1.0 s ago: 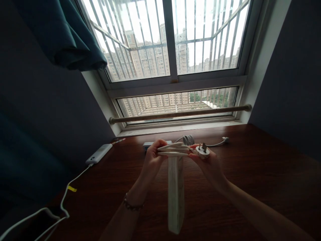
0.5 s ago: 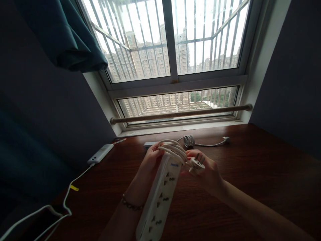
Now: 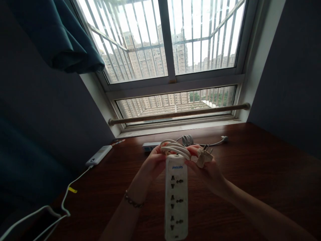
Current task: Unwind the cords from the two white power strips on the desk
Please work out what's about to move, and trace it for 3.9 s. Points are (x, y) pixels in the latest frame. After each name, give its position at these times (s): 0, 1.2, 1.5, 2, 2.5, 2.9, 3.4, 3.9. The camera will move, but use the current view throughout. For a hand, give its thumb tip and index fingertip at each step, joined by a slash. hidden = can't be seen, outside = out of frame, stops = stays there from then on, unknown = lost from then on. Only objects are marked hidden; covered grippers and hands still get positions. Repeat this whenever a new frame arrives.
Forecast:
white Philips power strip with coiled cord: (177, 195) (181, 172) (183, 161) (198, 168) (172, 172) (155, 186) (163, 191) (166, 190)
right hand: (187, 161)/(184, 153) (180, 174)/(176, 158) (185, 169)/(180, 153) (184, 172)/(175, 161) (175, 186)/(168, 174) (190, 163)/(197, 163) (178, 177)/(180, 180) (186, 160)/(197, 139)

